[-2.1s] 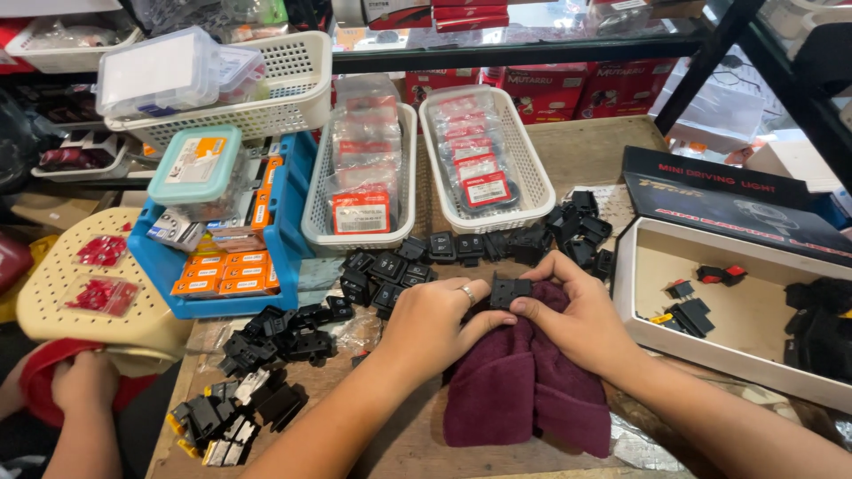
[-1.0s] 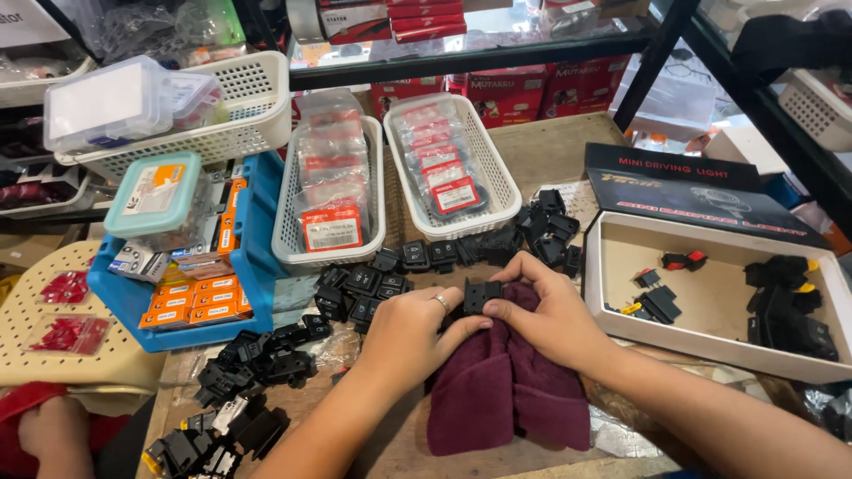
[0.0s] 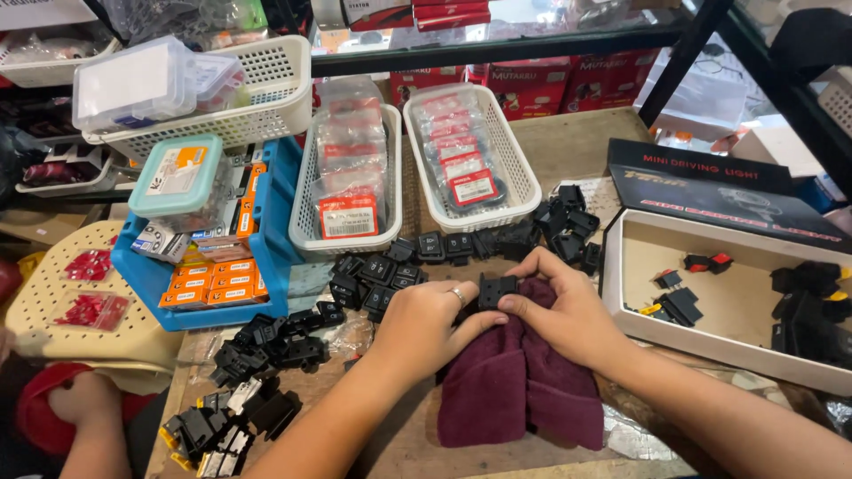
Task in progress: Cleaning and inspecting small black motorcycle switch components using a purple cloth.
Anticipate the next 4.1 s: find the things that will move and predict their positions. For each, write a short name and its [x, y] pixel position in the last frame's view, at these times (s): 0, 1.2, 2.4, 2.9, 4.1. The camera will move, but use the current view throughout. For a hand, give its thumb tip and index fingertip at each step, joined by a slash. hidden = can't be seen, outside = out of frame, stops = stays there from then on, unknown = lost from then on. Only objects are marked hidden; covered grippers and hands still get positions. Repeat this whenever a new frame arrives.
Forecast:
purple cloth: [520, 379] [517, 378] [518, 383] [522, 371] [511, 345]
small black switch: [498, 291] [496, 292] [503, 299] [498, 287] [473, 255]
left hand: [495, 318]/[468, 311] [494, 318]/[463, 312] [505, 323]/[470, 322] [497, 310]/[464, 319] [476, 285]/[458, 253]
right hand: [496, 305]/[508, 283] [495, 304]/[505, 282] [515, 282]/[492, 274] [528, 275]/[519, 245] [516, 314]/[505, 256]

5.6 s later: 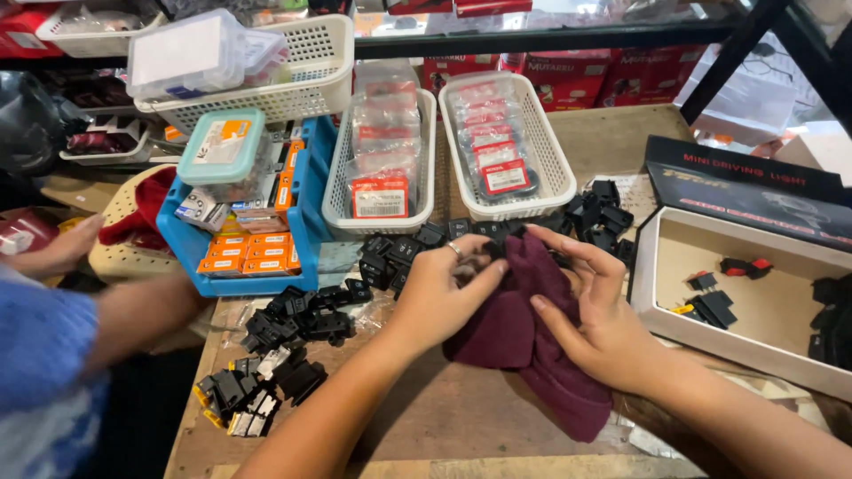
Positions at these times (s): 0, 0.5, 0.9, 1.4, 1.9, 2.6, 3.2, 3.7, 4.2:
purple cloth: [528, 330] [523, 329] [529, 325] [526, 325] [529, 324] [522, 328] [545, 316] [548, 319] [551, 305]
left hand: [497, 271]/[496, 250] [489, 264]/[494, 243] [490, 258]/[491, 236] [492, 263]/[491, 241] [490, 254]/[484, 243] [491, 262]/[486, 251] [494, 269]/[478, 244] [524, 297]/[511, 236] [547, 361]/[560, 291]
right hand: [540, 306]/[565, 246] [541, 303]/[561, 240] [550, 295]/[579, 228] [546, 297]/[574, 232] [542, 287]/[557, 228] [537, 289]/[553, 233] [550, 315]/[557, 270] unknown

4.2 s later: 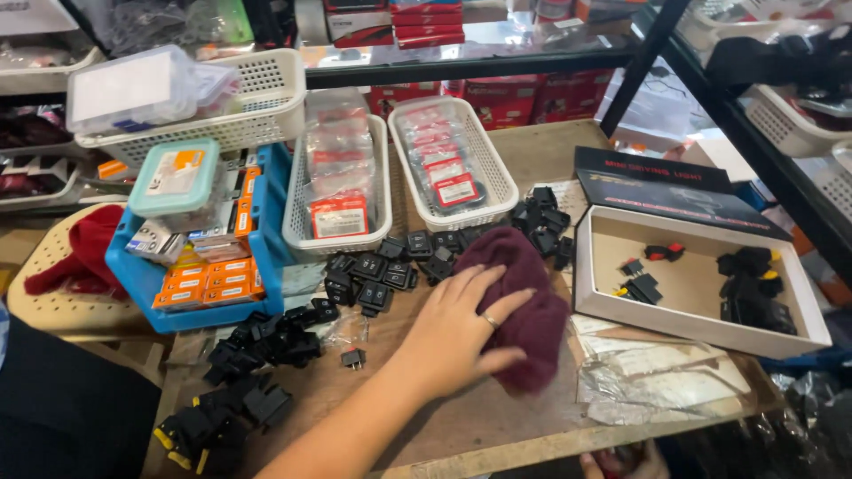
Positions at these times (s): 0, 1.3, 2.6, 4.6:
purple cloth: [519, 303] [502, 286] [508, 275] [513, 280]
wooden drawer: [626, 459] outside [623, 448] hidden
left hand: [521, 357]/[526, 289] [487, 329]/[497, 280] [497, 315]/[508, 263] [498, 322]/[510, 264]
right hand: [593, 460]/[637, 429] outside outside outside

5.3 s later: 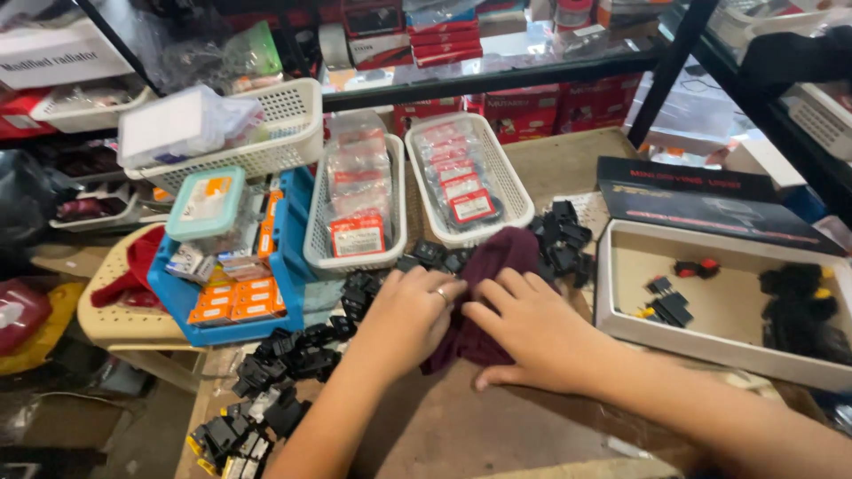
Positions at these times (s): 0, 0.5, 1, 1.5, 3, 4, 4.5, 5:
purple cloth: [495, 286] [507, 329] [510, 332] [516, 318] [553, 328] [541, 335] [534, 334] [531, 329]
small black switch: hidden [452, 273] [460, 289] [468, 294] [488, 290] [490, 278] [484, 272] [482, 267]
left hand: [447, 309]/[463, 287] [444, 294]/[453, 254] [457, 301]/[463, 266] [469, 305]/[470, 268] [504, 309]/[482, 256] [500, 303]/[489, 247] [485, 293]/[481, 253] [485, 293]/[471, 240]
right hand: [478, 372]/[471, 307] [479, 404]/[501, 350] [479, 394]/[500, 353] [478, 372]/[504, 343] [518, 262]/[515, 261] [516, 277]/[495, 272] [504, 282]/[488, 286] [506, 280]/[489, 283]

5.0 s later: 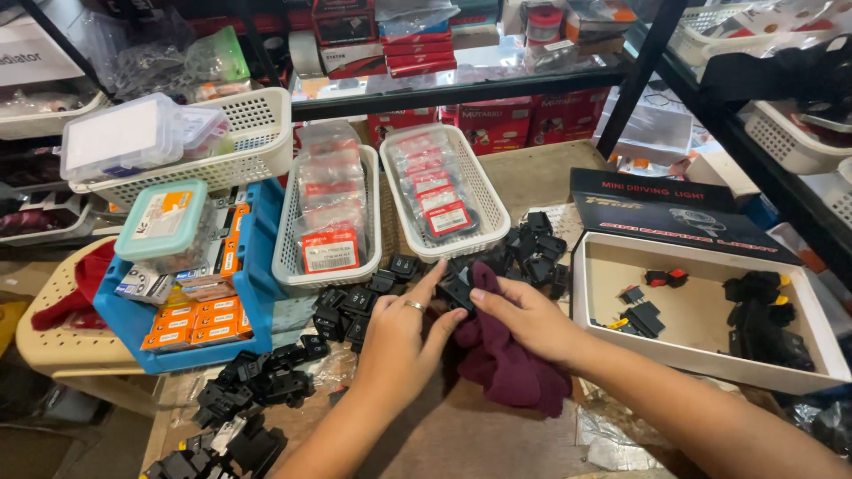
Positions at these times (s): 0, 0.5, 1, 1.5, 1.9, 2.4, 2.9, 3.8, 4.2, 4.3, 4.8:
purple cloth: [509, 349] [509, 355] [511, 363] [513, 337] [510, 338] [508, 363] [506, 366] [506, 363] [505, 364] [506, 361] [504, 354]
small black switch: [457, 287] [459, 288] [457, 299] [453, 289] [456, 290] [470, 314] [462, 305] [456, 306] [452, 304] [452, 301] [448, 291]
left hand: [459, 316]/[444, 262] [449, 309]/[436, 305] [465, 329]/[436, 315] [454, 318]/[434, 302] [462, 315]/[442, 310] [474, 340]/[446, 325] [456, 329]/[441, 311] [453, 327]/[425, 324] [451, 329]/[429, 313] [451, 327]/[429, 307] [450, 310]/[439, 281]
right hand: [482, 300]/[466, 302] [477, 306]/[462, 290] [476, 314]/[470, 320] [496, 278]/[493, 264] [489, 275]/[500, 244] [477, 295]/[455, 276] [472, 307]/[465, 294] [496, 290]/[465, 291] [476, 305]/[465, 298] [474, 304]/[469, 299] [471, 302]/[464, 277]

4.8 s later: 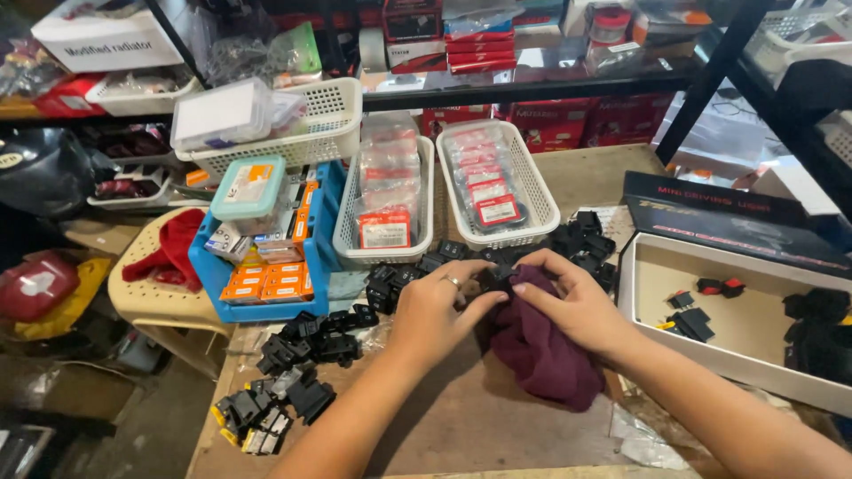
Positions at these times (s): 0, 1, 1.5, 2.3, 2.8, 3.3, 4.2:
small black switch: [495, 279] [504, 285] [516, 285] [508, 274] [503, 286] [513, 293] [471, 272]
left hand: [497, 296]/[489, 268] [486, 284]/[499, 285] [516, 319]/[510, 253] [499, 299]/[497, 255] [497, 304]/[505, 264] [499, 313]/[512, 277] [489, 294]/[479, 271]
right hand: [516, 293]/[511, 269] [522, 293]/[500, 268] [530, 278]/[513, 268] [547, 262]/[546, 245] [516, 298]/[508, 272] [506, 311]/[521, 288] [527, 284]/[538, 303]

